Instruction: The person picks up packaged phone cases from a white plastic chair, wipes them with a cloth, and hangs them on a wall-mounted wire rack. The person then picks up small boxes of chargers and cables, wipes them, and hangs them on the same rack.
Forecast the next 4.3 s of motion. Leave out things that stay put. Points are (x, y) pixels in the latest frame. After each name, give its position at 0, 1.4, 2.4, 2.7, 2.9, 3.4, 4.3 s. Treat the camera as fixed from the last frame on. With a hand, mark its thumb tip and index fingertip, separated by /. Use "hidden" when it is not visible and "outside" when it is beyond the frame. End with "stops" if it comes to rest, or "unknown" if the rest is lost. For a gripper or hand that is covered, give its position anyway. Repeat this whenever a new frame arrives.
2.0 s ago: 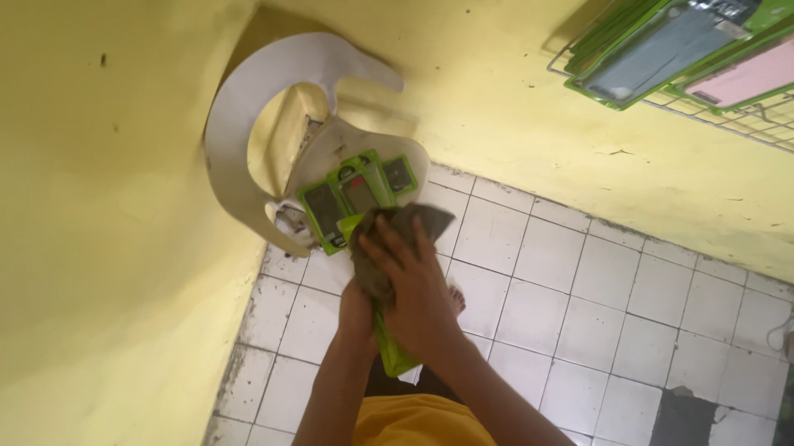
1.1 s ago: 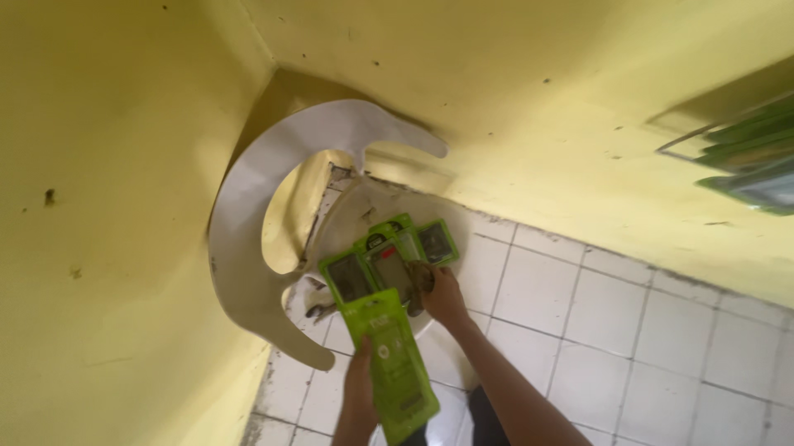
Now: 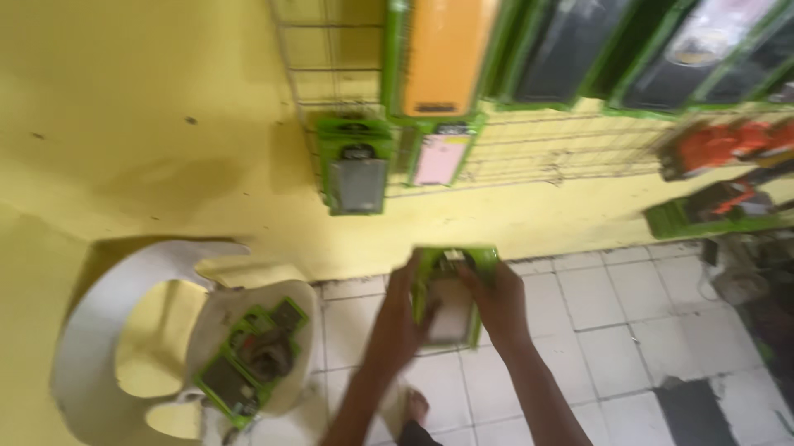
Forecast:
dark gray-brown cloth: (272, 354) (272, 354) (272, 354) (282, 350) (290, 362) (286, 363) (340, 381)
white phone case in green package: (452, 297) (512, 131) hidden hidden hidden hidden (437, 202)
black phone case in green package: (228, 387) (228, 387) (228, 387) (210, 369) (220, 373) (155, 364) (138, 392)
left hand: (435, 303)/(414, 251) (451, 184)/(435, 131) (258, 396)/(245, 386) (267, 404)/(236, 419) (269, 408)/(251, 422) (236, 403)/(229, 402) (275, 370)/(274, 329)
right hand: (462, 269)/(470, 273) (455, 169)/(468, 123) (293, 371)/(285, 345) (284, 374)/(275, 344) (292, 367)/(279, 339) (286, 357)/(286, 350) (317, 345)/(313, 342)

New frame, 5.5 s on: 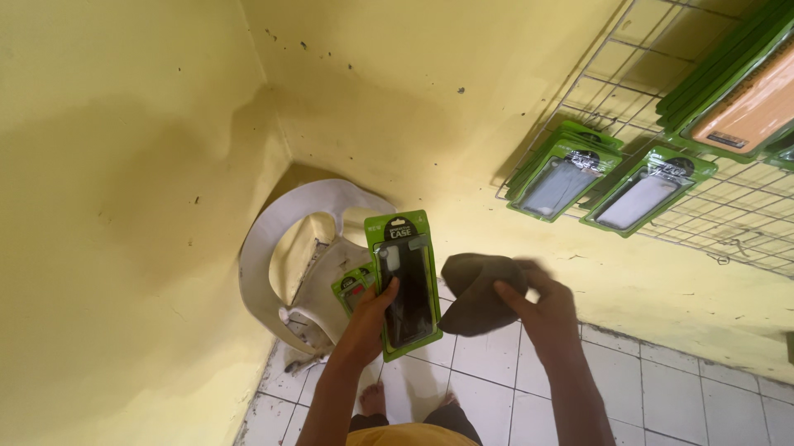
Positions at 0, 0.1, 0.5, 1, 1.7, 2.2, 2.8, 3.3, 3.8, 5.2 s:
dark gray-brown cloth: (481, 291) (503, 282) (436, 237) (397, 284) (431, 217) (448, 266) (422, 226) (345, 322) (384, 338) (378, 301)
black phone case in green package: (404, 285) (407, 285) (428, 282) (387, 249) (417, 290) (426, 284) (392, 303) (335, 282) (346, 301) (470, 334)
left hand: (393, 280)/(404, 276) (396, 278)/(407, 276) (404, 260)/(440, 256) (346, 234)/(384, 226) (393, 263)/(409, 244) (407, 258)/(390, 227) (370, 291)/(391, 286) (308, 264)/(340, 259) (324, 304)/(305, 293) (457, 332)/(448, 297)
right hand: (506, 288)/(505, 278) (523, 276)/(523, 269) (430, 275)/(435, 240) (387, 315)/(370, 282) (425, 261)/(407, 228) (451, 277)/(445, 258) (425, 257)/(418, 216) (327, 353)/(338, 310) (374, 324)/(375, 315) (485, 339)/(490, 325)

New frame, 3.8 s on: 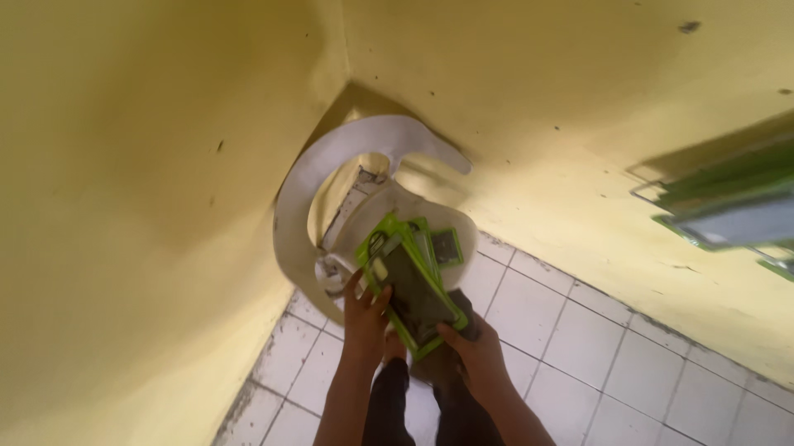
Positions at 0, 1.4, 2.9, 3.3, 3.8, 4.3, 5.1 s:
dark gray-brown cloth: (452, 337) (439, 287) (439, 287) (439, 287) (411, 276) (405, 271) (512, 310)
black phone case in green package: (411, 291) (556, 345) outside stops
smoky phone case with red sticker in green package: (416, 281) (416, 281) (416, 281) (416, 281) (416, 281) (394, 270) (447, 337)
left hand: (385, 291)/(363, 273) (538, 341)/(531, 299) (730, 300)/(758, 251) (480, 332)/(478, 311) (391, 314)/(382, 296) (395, 291)/(376, 284) (441, 343)/(443, 314)
right hand: (443, 323)/(442, 309) (566, 350)/(571, 332) (772, 297)/outside (567, 345)/(572, 325) (416, 306)/(422, 272) (411, 295)/(410, 278) (509, 317)/(515, 297)

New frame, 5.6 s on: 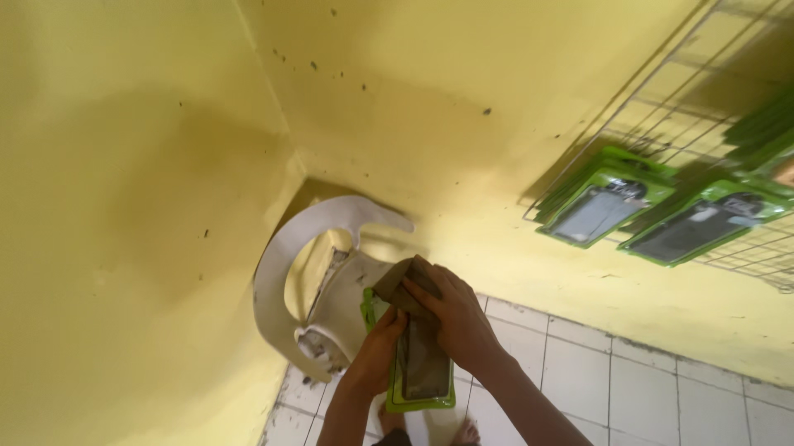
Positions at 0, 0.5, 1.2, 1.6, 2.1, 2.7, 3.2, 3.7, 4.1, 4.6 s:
dark gray-brown cloth: (409, 287) (482, 295) (392, 339) (437, 307) (477, 264) (351, 302) (353, 289) (347, 286) stops
smoky phone case with red sticker in green package: (419, 344) (401, 312) (364, 257) (423, 287) (411, 302) (337, 264) (305, 295) (331, 335) (459, 322) (654, 282)
left hand: (399, 314)/(410, 297) (379, 289)/(397, 272) (328, 236)/(358, 225) (414, 277)/(405, 248) (393, 289)/(406, 272) (304, 248)/(333, 244) (289, 286)/(296, 274) (333, 326)/(324, 307) (471, 358)/(445, 304) (613, 291)/(641, 237)
right hand: (438, 316)/(402, 277) (485, 293)/(478, 263) (410, 357)/(401, 331) (448, 314)/(448, 284) (475, 274)/(482, 235) (338, 340)/(329, 309) (356, 300)/(358, 289) (368, 298)/(372, 289) (474, 326)/(465, 320) (661, 291)/(696, 257)

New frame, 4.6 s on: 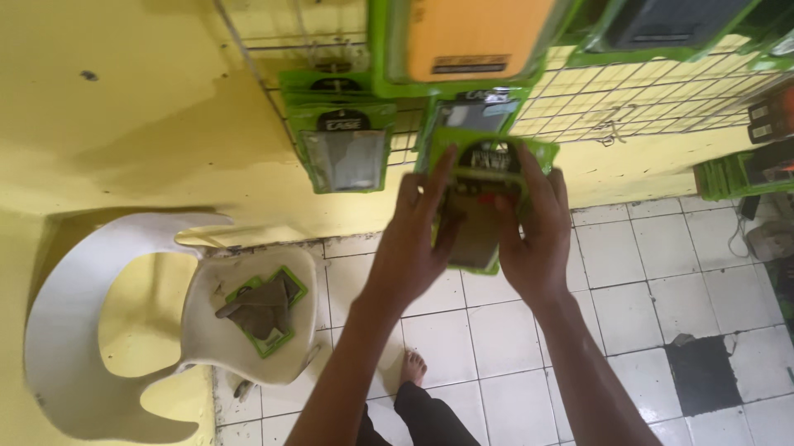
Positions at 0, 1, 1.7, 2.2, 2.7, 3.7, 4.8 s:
dark gray-brown cloth: (261, 306) (261, 306) (261, 306) (231, 311) (266, 306) (176, 327) (253, 264)
smoky phone case with red sticker in green package: (483, 201) (455, 120) stops
gray-green phone case in green package: (261, 317) (261, 317) (261, 317) (261, 317) (221, 329) (222, 349) (105, 390)
left hand: (455, 225)/(445, 150) (454, 203)/(433, 142) (254, 355)/(242, 342) (251, 341)/(228, 339) (245, 348)/(233, 331) (247, 361)/(251, 314) (103, 338)/(156, 315)
right hand: (507, 200)/(520, 145) (498, 184)/(513, 136) (300, 330)/(291, 309) (252, 320)/(234, 297) (277, 306)/(273, 295) (218, 354)/(113, 324) (240, 284)/(227, 239)

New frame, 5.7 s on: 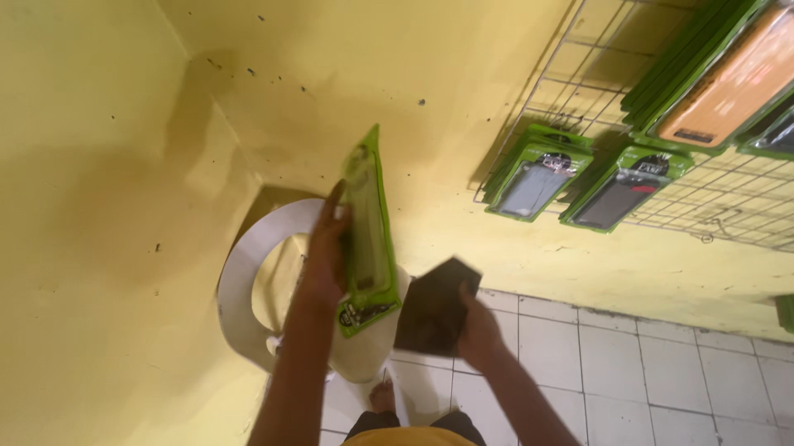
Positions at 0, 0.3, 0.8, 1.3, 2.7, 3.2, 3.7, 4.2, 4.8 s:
dark gray-brown cloth: (437, 307) (424, 244) (500, 230) (408, 258) (348, 292) stops
gray-green phone case in green package: (370, 223) (422, 266) (419, 293) (385, 271) (397, 333) (572, 278) (598, 224) (600, 208) (628, 213)
left hand: (333, 202)/(351, 186) (391, 247)/(416, 233) (402, 261)/(426, 261) (367, 242)/(385, 234) (426, 330)/(397, 289) (572, 270)/(589, 225) (613, 217)/(645, 173) (610, 221)/(638, 170) (474, 309)/(477, 285)
right hand: (466, 286)/(445, 287) (428, 285)/(414, 237) (509, 252)/(507, 217) (402, 303)/(384, 271) (425, 312)/(410, 313) (612, 261)/(618, 241) (654, 204)/(675, 184) (637, 206)/(669, 178) (517, 323)/(526, 300)

